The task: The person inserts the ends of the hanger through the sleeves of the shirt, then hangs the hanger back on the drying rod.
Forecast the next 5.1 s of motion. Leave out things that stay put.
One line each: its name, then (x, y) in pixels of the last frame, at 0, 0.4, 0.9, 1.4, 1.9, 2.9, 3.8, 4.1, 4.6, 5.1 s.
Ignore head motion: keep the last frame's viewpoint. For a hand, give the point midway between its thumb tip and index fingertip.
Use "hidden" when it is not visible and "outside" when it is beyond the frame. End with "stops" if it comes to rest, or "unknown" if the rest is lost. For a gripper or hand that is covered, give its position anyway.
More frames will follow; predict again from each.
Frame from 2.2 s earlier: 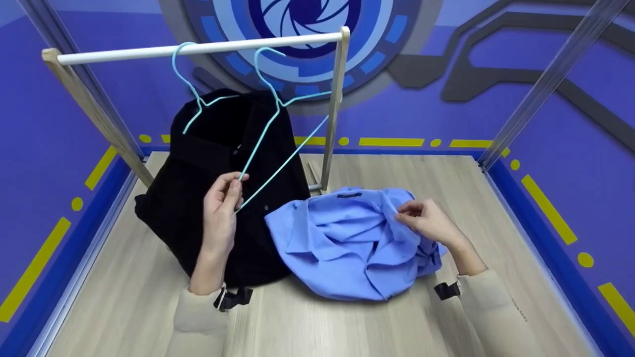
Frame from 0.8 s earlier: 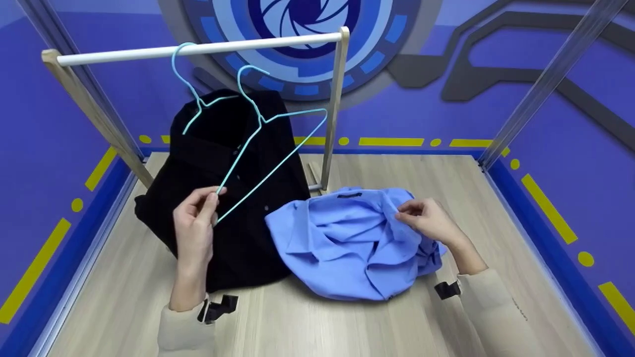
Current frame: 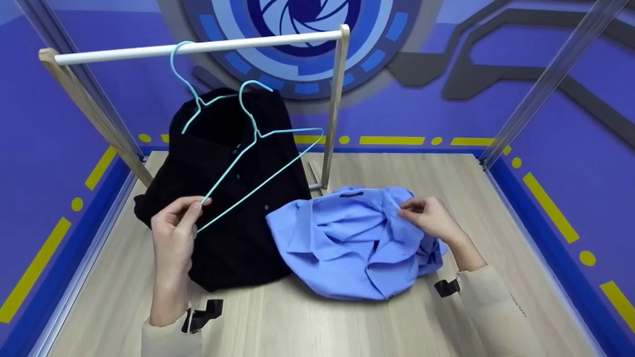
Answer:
turquoise wire hanger: (257, 138) (257, 144) (269, 153) (286, 165) (315, 186) (340, 186) (356, 182) (359, 183) (362, 183) (368, 184)
left hand: (208, 206) (204, 210) (208, 213) (217, 219) (244, 223) (278, 220) (297, 219) (300, 219) (305, 219) (311, 220)
right hand: (400, 214) (402, 214) (405, 212) (404, 212) (407, 207) (403, 200) (391, 204) (390, 204) (382, 204) (379, 196)

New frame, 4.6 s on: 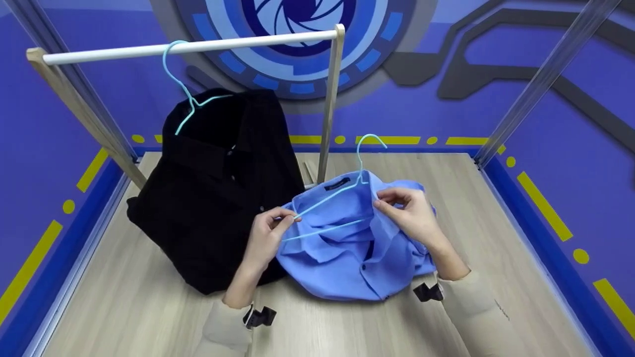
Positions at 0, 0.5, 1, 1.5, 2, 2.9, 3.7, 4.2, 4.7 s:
turquoise wire hanger: (358, 183) (364, 185) (366, 185) (369, 187) (373, 189) (379, 184) (383, 182) (386, 179) (387, 175)
left hand: (301, 220) (307, 221) (308, 223) (307, 223) (308, 222) (281, 205) (286, 211) (289, 209) (313, 229)
right hand: (378, 204) (376, 197) (373, 195) (378, 191) (377, 195) (385, 190) (387, 189) (388, 186) (390, 181)

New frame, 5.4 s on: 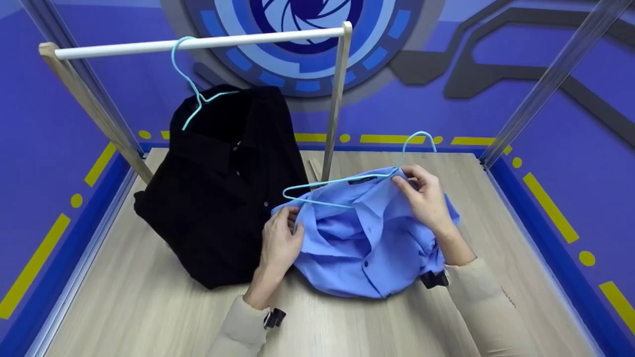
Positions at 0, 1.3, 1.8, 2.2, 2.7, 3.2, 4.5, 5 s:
turquoise wire hanger: (393, 174) (396, 178) (396, 180) (396, 180) (397, 181) (394, 185) (389, 187) (385, 184)
left hand: (304, 220) (289, 205) (288, 201) (288, 199) (287, 197) (284, 197) (280, 194) (286, 198)
right hand: (396, 180) (399, 186) (399, 188) (400, 189) (400, 190) (398, 193) (393, 190) (390, 189)

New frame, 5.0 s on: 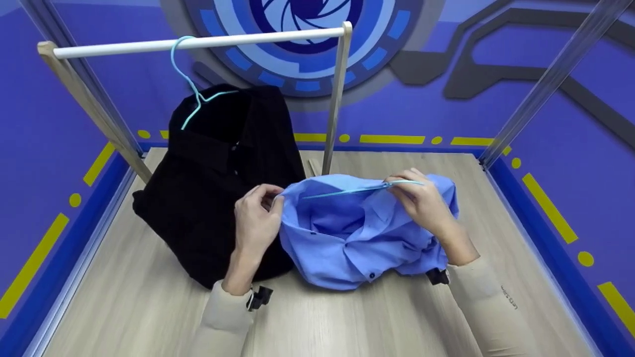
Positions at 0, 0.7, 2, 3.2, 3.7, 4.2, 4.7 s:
left hand: (285, 198) (311, 210) (333, 214) (327, 209) (321, 198) (328, 205) (330, 208)

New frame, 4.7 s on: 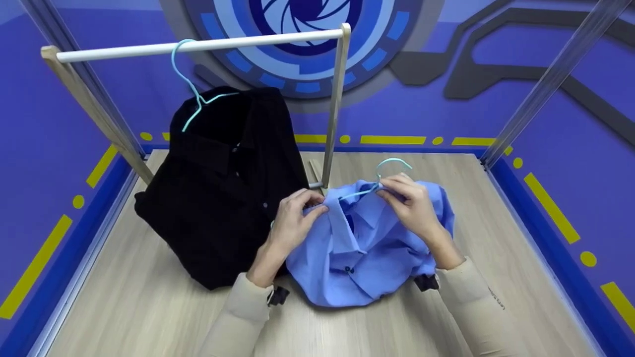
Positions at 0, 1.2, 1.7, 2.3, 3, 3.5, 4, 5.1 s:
turquoise wire hanger: (377, 186) (367, 185) (365, 186) (371, 192) (373, 200) (367, 190) (362, 185) (357, 183)
right hand: (380, 192) (397, 187) (399, 188) (391, 195) (399, 193) (398, 190) (399, 194) (394, 192)

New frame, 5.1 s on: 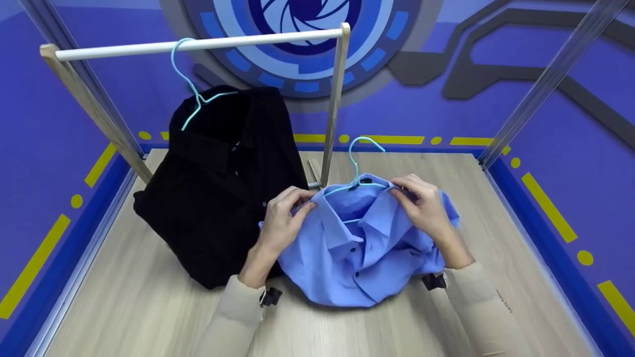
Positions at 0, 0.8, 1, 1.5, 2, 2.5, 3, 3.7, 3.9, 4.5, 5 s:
turquoise wire hanger: (356, 182) (360, 184) (358, 183) (346, 177) (328, 167) (311, 156) (293, 145) (266, 137) (259, 134) (239, 128) (223, 123)
light blue shirt: (361, 242) (359, 244) (358, 244) (353, 241) (346, 233) (339, 225) (331, 217) (314, 209) (310, 208) (295, 205) (285, 199)
left hand: (321, 203) (309, 222) (307, 221) (294, 216) (280, 212) (266, 206) (251, 201) (229, 198) (224, 198) (205, 198) (194, 196)
right hand: (393, 191) (399, 188) (398, 188) (407, 184) (413, 181) (412, 188) (407, 193) (394, 207) (394, 209) (387, 218) (387, 232)

